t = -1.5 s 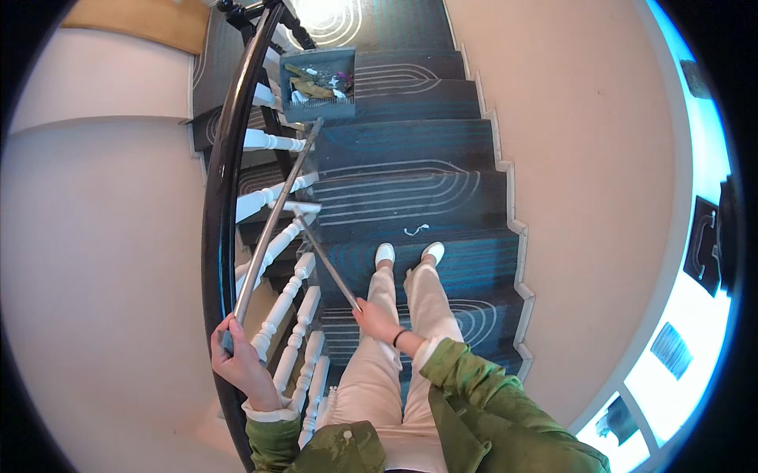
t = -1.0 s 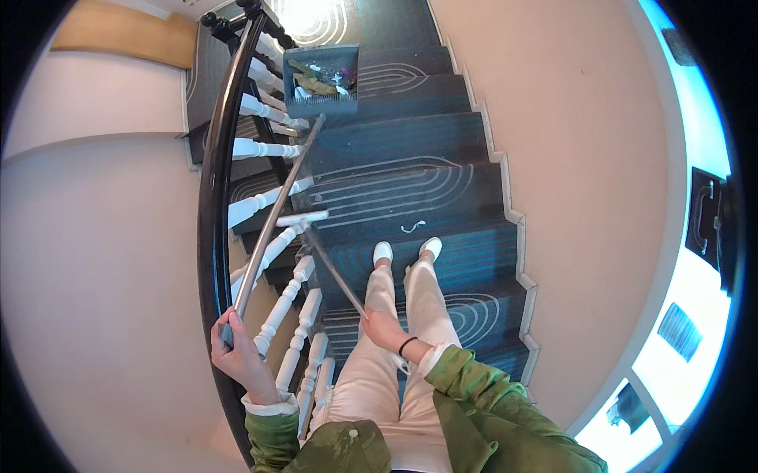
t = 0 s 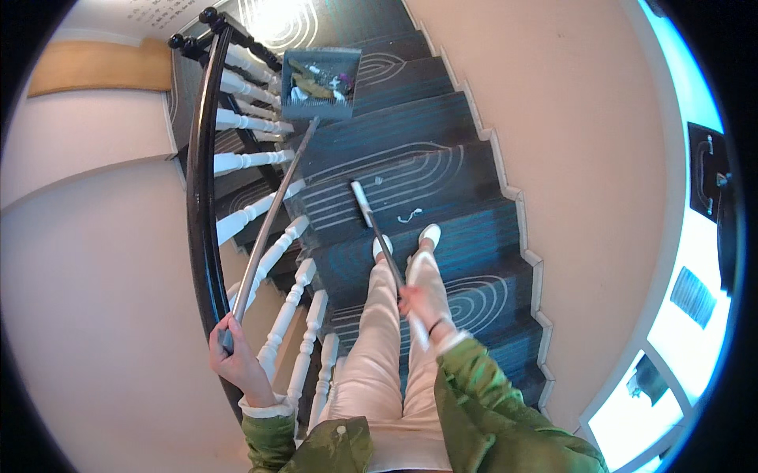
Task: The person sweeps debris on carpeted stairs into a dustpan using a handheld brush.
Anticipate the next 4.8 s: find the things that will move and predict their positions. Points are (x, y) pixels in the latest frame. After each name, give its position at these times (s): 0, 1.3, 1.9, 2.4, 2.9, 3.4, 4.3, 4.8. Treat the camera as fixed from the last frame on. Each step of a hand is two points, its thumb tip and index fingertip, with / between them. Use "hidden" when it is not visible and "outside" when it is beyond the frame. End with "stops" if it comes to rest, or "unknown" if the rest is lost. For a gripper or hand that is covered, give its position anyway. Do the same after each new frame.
grey long-handled dustpan: (319, 86) (409, 117) (437, 197) (447, 200) (438, 205) (427, 210) (385, 216) (360, 212)
white-headed broom with metal handle: (361, 203) (451, 189) (485, 176) (510, 178) (515, 170) (469, 180) (506, 168) (406, 180)
left hand: (230, 324)/(233, 321) (275, 312)/(273, 309) (355, 259)/(354, 252) (392, 252)/(389, 246) (385, 258)/(381, 251) (364, 261)/(360, 254) (296, 286)/(295, 278) (281, 280)/(278, 274)
right hand: (400, 289)/(398, 298) (505, 263)/(502, 269) (479, 276)/(480, 278) (484, 263)/(480, 269) (500, 258)/(498, 262) (480, 297)/(477, 296) (489, 248)/(488, 255) (451, 298)/(447, 301)

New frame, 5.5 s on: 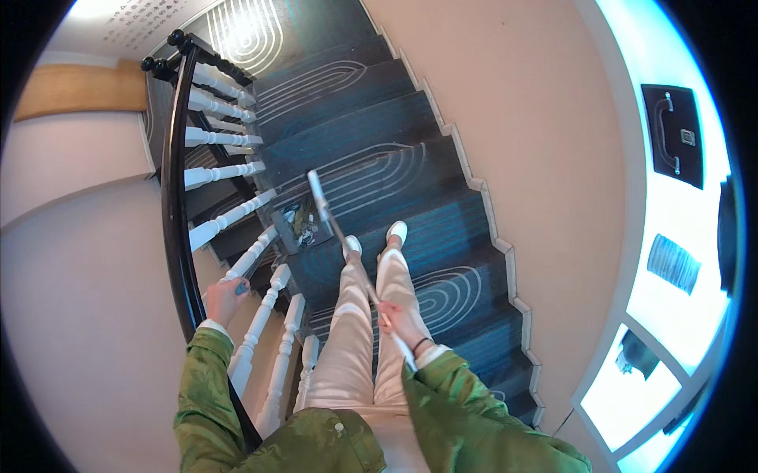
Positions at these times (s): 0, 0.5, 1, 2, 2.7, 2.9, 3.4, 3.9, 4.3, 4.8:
grey long-handled dustpan: (301, 225) (309, 214) (296, 217) (286, 216) (274, 68) (283, 47) (279, 52) stops
white-headed broom with metal handle: (319, 196) (409, 177) (417, 158) (305, 184) (296, 127) (273, 146) (291, 132) (356, 105) (278, 140) (265, 139)
left hand: (246, 292)/(243, 286) (237, 287)/(234, 281) (240, 281)/(237, 276) (232, 278)/(229, 273) (216, 203)/(218, 205) (213, 174)/(215, 175) (194, 176)/(197, 179) (188, 168)/(191, 173) (177, 171)/(180, 175) (179, 171)/(182, 174)
right hand: (383, 304)/(378, 306) (394, 275)/(395, 277) (429, 259)/(428, 266) (381, 268)/(376, 274) (339, 194)/(340, 200) (303, 190)/(308, 193) (326, 204)/(328, 208) (379, 195)/(380, 197) (293, 196)/(296, 201) (294, 190)/(296, 195)

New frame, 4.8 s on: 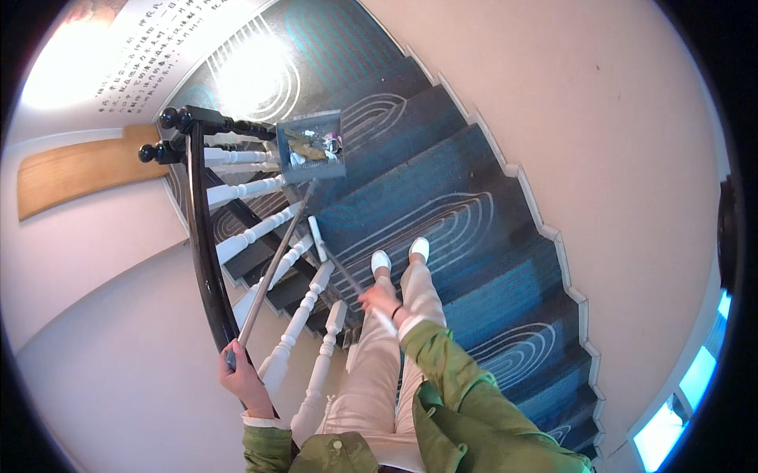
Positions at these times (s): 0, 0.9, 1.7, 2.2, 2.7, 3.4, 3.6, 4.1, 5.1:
grey long-handled dustpan: (311, 148) (345, 150) (406, 204) (409, 204) (400, 205) (390, 212) (379, 216) (339, 234) (327, 231)
white-headed broom with metal handle: (317, 239) (408, 206) (443, 181) (478, 167) (487, 140) (468, 159) (481, 156) (364, 196) (475, 151)
left hand: (235, 344)/(239, 343) (251, 336)/(252, 336) (338, 268)/(334, 263) (349, 267)/(345, 263) (349, 267)/(344, 262) (315, 281)/(311, 276) (295, 289)/(293, 283) (277, 299)/(275, 293) (266, 299)/(263, 296)
right hand: (366, 298)/(369, 303) (469, 281)/(469, 284) (452, 296)/(456, 286) (466, 271)/(470, 270) (500, 254)/(505, 248) (501, 265)/(505, 264) (492, 253)/(494, 256) (439, 319)/(440, 312) (463, 238)/(466, 241)

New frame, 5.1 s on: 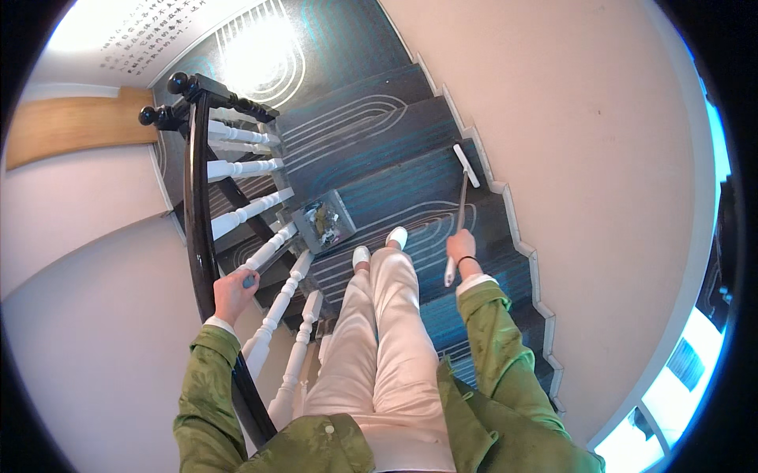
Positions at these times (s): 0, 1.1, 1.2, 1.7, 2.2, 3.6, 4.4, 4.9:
grey long-handled dustpan: (323, 222) (293, 96) (276, 87) (269, 75) (284, 64) (362, 106) (364, 102) (376, 101)
white-headed broom with metal handle: (467, 167) (367, 119) (319, 132) (343, 126) (309, 150) (438, 130) (377, 115) (432, 102)
dry olive-brown leaf: hidden (412, 156) (412, 156) (412, 156) (412, 156) (431, 155) hidden hidden
left hand: (256, 282)/(252, 279) (223, 229)/(227, 233) (225, 219)/(228, 222) (205, 193)/(207, 197) (210, 174)/(212, 178) (303, 146)/(302, 141) (318, 148)/(318, 142) (328, 143)/(327, 138)
right hand: (445, 244)/(447, 248) (409, 211)/(410, 212) (369, 209)/(370, 212) (373, 189)/(377, 195) (361, 199)/(363, 204) (442, 230)/(441, 230) (398, 202)/(398, 204) (428, 180)/(428, 184)

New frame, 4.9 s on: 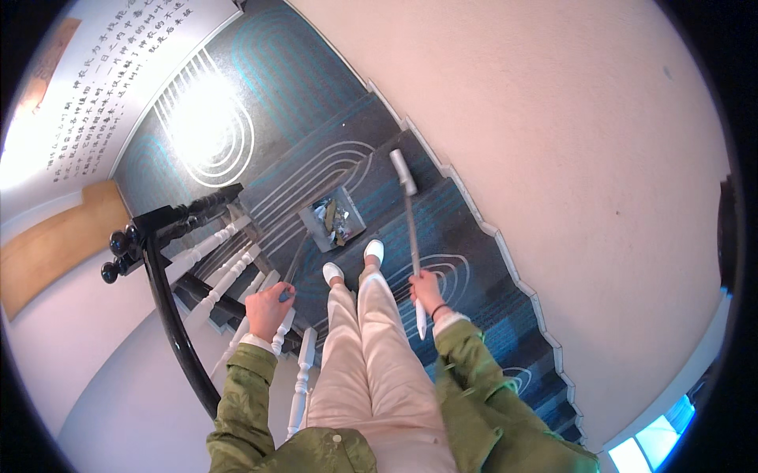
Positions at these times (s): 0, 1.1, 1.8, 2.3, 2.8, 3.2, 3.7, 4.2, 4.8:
grey long-handled dustpan: (332, 219) (305, 243) (267, 271) (262, 274) (260, 274) (260, 273) (269, 258) (268, 230) (185, 137)
white-headed broom with metal handle: (404, 173) (384, 167) (365, 179) (290, 229) (300, 247) (339, 176) (271, 253) (371, 136) (244, 179)
left hand: (291, 298)/(288, 293) (247, 323)/(244, 319) (234, 331)/(231, 329) (240, 325)/(236, 324) (242, 329)/(238, 327) (241, 328)/(238, 326) (244, 325)/(241, 323) (195, 325)/(194, 324) (175, 280)/(179, 279)
right hand: (414, 278)/(415, 281) (418, 269)/(420, 273) (392, 286)/(394, 288) (364, 325)/(366, 328) (326, 329)/(329, 332) (389, 279)/(392, 280) (332, 334)/(336, 334) (434, 261)/(439, 261) (279, 243)/(285, 246)

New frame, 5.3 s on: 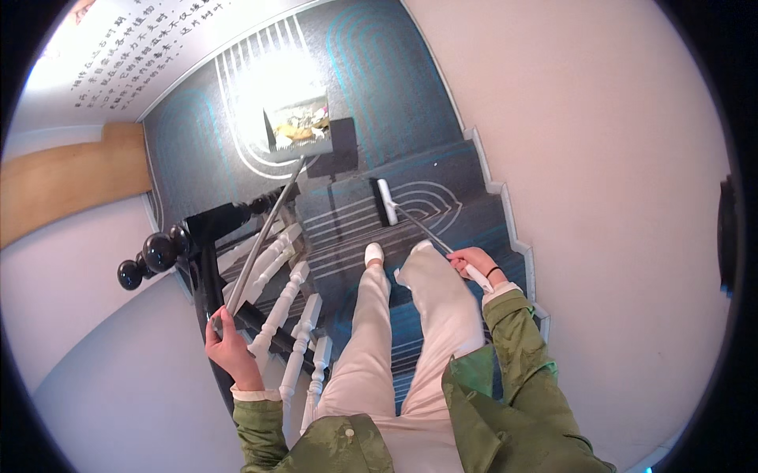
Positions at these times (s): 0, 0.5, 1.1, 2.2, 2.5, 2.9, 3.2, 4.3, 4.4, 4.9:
grey long-handled dustpan: (298, 128) (341, 100) (396, 164) (388, 196) (391, 198) (384, 200) (393, 198) (335, 213) (340, 213) (351, 204)
white-headed broom with metal handle: (386, 202) (342, 210) (471, 140) (402, 190) (474, 163) (425, 172) (485, 170) (356, 193) (388, 167) (379, 183)
left hand: (223, 313)/(225, 309) (237, 283)/(240, 282) (278, 247)/(273, 243) (342, 237)/(338, 233) (340, 241)/(336, 236) (339, 241)/(332, 239) (351, 240)/(346, 234) (281, 263)/(279, 258) (283, 261)/(280, 256) (294, 258)/(290, 254)
right hand: (450, 259)/(451, 264) (393, 275)/(396, 283) (505, 248)/(506, 250) (417, 293)/(414, 295) (471, 268)/(472, 267) (453, 277)/(451, 281) (470, 257)/(469, 261) (402, 306)/(403, 310) (431, 298)/(433, 301) (399, 286)/(401, 289)

